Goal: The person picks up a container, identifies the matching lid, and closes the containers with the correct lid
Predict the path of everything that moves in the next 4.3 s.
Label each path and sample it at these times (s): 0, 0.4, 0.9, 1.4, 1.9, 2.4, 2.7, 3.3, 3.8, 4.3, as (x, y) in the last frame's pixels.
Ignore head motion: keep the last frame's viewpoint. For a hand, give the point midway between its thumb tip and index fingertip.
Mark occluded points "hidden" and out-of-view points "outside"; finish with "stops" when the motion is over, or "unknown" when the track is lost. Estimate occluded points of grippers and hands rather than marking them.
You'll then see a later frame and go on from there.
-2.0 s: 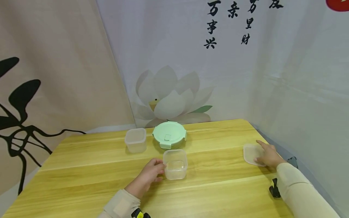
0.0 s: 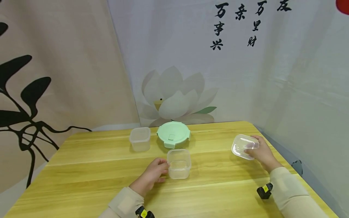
clear square plastic lid: (245, 147) (238, 145) (227, 144) (215, 146) (204, 149) (190, 153) (184, 154) (181, 152) (181, 147) (181, 145)
left hand: (165, 163) (165, 163) (164, 161) (161, 157) (164, 149) (173, 144) (173, 147) (170, 147) (169, 144) (168, 143)
right hand: (244, 144) (237, 141) (226, 139) (214, 141) (203, 143) (188, 147) (182, 148) (179, 146) (181, 142) (188, 142)

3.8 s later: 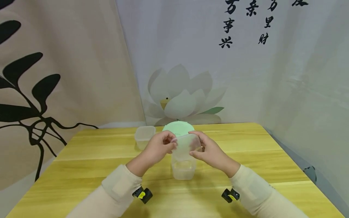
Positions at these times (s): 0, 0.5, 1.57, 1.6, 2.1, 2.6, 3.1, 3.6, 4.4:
left hand: (174, 143) (172, 143) (170, 148) (170, 148) (173, 152) (174, 157) (174, 157) (176, 154) (173, 151)
right hand: (186, 142) (193, 143) (190, 140) (190, 140) (187, 143) stops

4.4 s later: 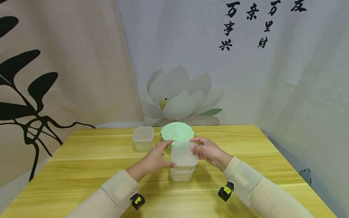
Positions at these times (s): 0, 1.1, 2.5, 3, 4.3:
right hand: (187, 145) (184, 149) (183, 151) stops

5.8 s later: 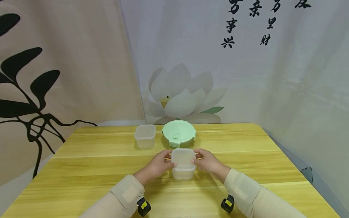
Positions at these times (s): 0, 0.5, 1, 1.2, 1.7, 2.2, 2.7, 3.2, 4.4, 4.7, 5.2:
left hand: (172, 158) (172, 158) (172, 151) (172, 150) (172, 151) (173, 150) (172, 150) (173, 158) (173, 161) stops

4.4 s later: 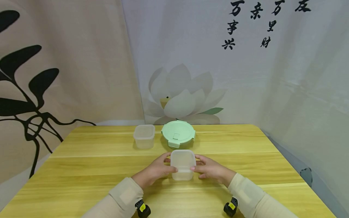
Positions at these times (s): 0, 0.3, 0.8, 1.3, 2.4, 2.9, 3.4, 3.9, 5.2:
clear square plastic lid: (183, 160) (183, 160) (183, 158) (178, 155) (166, 151) (156, 150) (147, 148) (138, 146) (117, 142)
clear square plastic container: (183, 166) (183, 166) (183, 164) (177, 161) (166, 157) (156, 156) (147, 154) (138, 152) (117, 147)
left hand: (172, 162) (172, 164) (171, 162) (166, 158) (153, 154) (143, 154) (134, 152) (125, 150) (103, 145)
right hand: (188, 161) (188, 161) (187, 161) (182, 157) (171, 154) (160, 153) (151, 152) (142, 149) (120, 146)

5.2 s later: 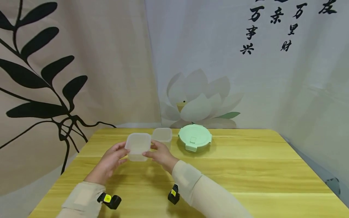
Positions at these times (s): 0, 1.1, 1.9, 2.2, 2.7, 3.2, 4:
clear square plastic lid: (138, 144) (133, 141) (132, 140) (133, 139) (133, 138) stops
clear square plastic container: (139, 148) (134, 146) (133, 144) (133, 143) stops
left hand: (126, 146) (121, 144) (121, 142) (121, 141) stops
right hand: (141, 147) (136, 144) (136, 142) stops

